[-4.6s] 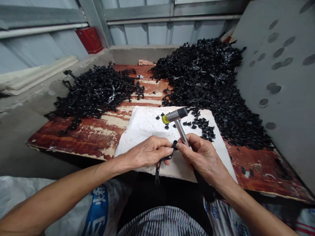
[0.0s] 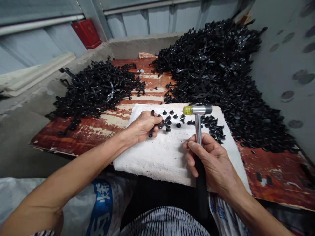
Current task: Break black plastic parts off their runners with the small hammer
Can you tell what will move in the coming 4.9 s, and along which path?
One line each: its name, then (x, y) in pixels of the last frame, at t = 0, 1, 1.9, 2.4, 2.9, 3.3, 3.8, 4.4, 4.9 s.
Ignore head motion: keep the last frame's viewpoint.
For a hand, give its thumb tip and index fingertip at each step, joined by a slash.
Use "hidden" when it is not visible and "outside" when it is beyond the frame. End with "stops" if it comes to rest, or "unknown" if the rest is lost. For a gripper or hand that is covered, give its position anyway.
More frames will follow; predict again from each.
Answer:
small hammer with yellow tip and black handle: (199, 149) (201, 149) (196, 127) (190, 125) (188, 129) (201, 128) (199, 151) stops
left hand: (163, 120)/(160, 118) (164, 118)/(162, 117) (166, 120)/(161, 118) (166, 120)/(160, 118) (165, 121)/(160, 121) (163, 117)/(159, 118) (159, 120)/(154, 126) (161, 120)/(156, 126) (159, 120)/(156, 125)
right hand: (187, 140)/(190, 143) (189, 141)/(192, 144) (198, 134)/(185, 112) (197, 137)/(182, 118) (196, 138)/(182, 118) (199, 133)/(190, 109) (192, 142)/(193, 125) stops

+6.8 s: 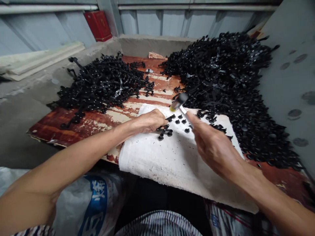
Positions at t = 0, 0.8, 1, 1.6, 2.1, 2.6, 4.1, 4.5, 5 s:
small hammer with yellow tip and black handle: (195, 128) (209, 149) (198, 152) (216, 156) (216, 155) (214, 153) (211, 136) (290, 152) (287, 152)
black plastic runner with curved arms: (163, 128) (175, 141) (171, 142) (176, 126) (176, 126) (176, 126) (177, 127) hidden hidden
left hand: (167, 124)/(161, 126) (171, 132)/(165, 144) (177, 133)/(173, 142) (174, 122)/(171, 128) (174, 123)/(171, 129) (175, 124)/(171, 128) (176, 124)/(172, 130) (132, 38)/(124, 31) (207, 93)/(208, 90)
right hand: (195, 133)/(183, 115) (193, 141)/(195, 143) (187, 144)/(187, 146) (207, 146)/(205, 149) (208, 146)/(205, 148) (206, 146)/(201, 146) (210, 138)/(198, 121) (280, 135)/(277, 131) (283, 138)/(265, 133)

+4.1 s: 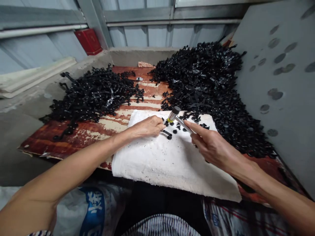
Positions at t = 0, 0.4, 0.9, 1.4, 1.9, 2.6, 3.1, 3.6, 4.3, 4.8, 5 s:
small hammer with yellow tip and black handle: (193, 134) (257, 143) (256, 143) (263, 146) (286, 160) (267, 185) (236, 177) (214, 164) (213, 163) (214, 166) (206, 153)
black plastic runner with curved arms: hidden hidden (190, 100) (202, 95) (259, 135) (232, 154) (167, 132) (158, 124) stops
left hand: (164, 127)/(160, 132) (117, 55)/(109, 49) (189, 96)/(191, 94) (205, 93)/(200, 91) (248, 131)/(247, 139) (237, 150)/(229, 161) (168, 127)/(164, 134) (158, 119)/(155, 125) stops
right hand: (192, 136)/(181, 123) (246, 128)/(246, 125) (249, 131)/(239, 128) (259, 133)/(246, 133) (300, 134)/(259, 138) (244, 169)/(237, 170) (226, 164)/(215, 165) (203, 155)/(199, 159) (202, 155)/(198, 161) (205, 159)/(195, 156) (202, 152)/(194, 137)

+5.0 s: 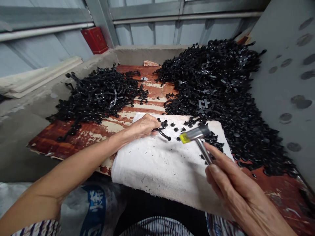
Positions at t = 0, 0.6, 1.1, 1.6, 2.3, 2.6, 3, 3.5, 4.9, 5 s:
small hammer with yellow tip and black handle: (213, 169) (188, 127) (183, 129) (192, 139) (202, 161) (200, 167) (200, 165) (200, 165) (196, 132) (205, 128)
black plastic runner with curved arms: (161, 130) (161, 129) (160, 130) (170, 137) (158, 125) (163, 123) (165, 122) stops
left hand: (160, 124)/(158, 129) (160, 125)/(155, 129) (159, 126)/(155, 133) (170, 134)/(162, 140) (164, 123)/(162, 123) (166, 121)/(164, 121) stops
right hand: (208, 168)/(200, 148) (190, 131)/(177, 116) (188, 134)/(176, 118) (175, 129)/(178, 131) (189, 144)/(188, 151) (188, 153)/(186, 162) (190, 153)/(188, 162) (189, 154)/(188, 162) (200, 135)/(188, 117) (202, 133)/(192, 113)

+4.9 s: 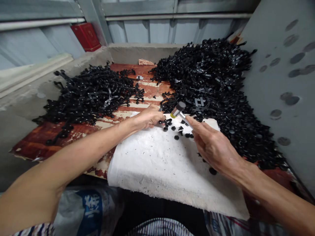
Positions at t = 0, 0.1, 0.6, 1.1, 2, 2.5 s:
small hammer with yellow tip and black handle: (194, 130) (204, 126) (199, 130) (212, 167) (208, 175) (207, 175)
black plastic runner with curved arms: (163, 122) (164, 122) (165, 123) (165, 132) stops
left hand: (164, 120)/(164, 118) (165, 120)/(163, 118) (167, 121)/(166, 119) (169, 129)/(164, 132) stops
right hand: (198, 133)/(186, 115) (200, 131)/(189, 111) (197, 136)/(183, 117) (210, 156)/(201, 139) (205, 164)/(198, 149) (205, 163)/(198, 148)

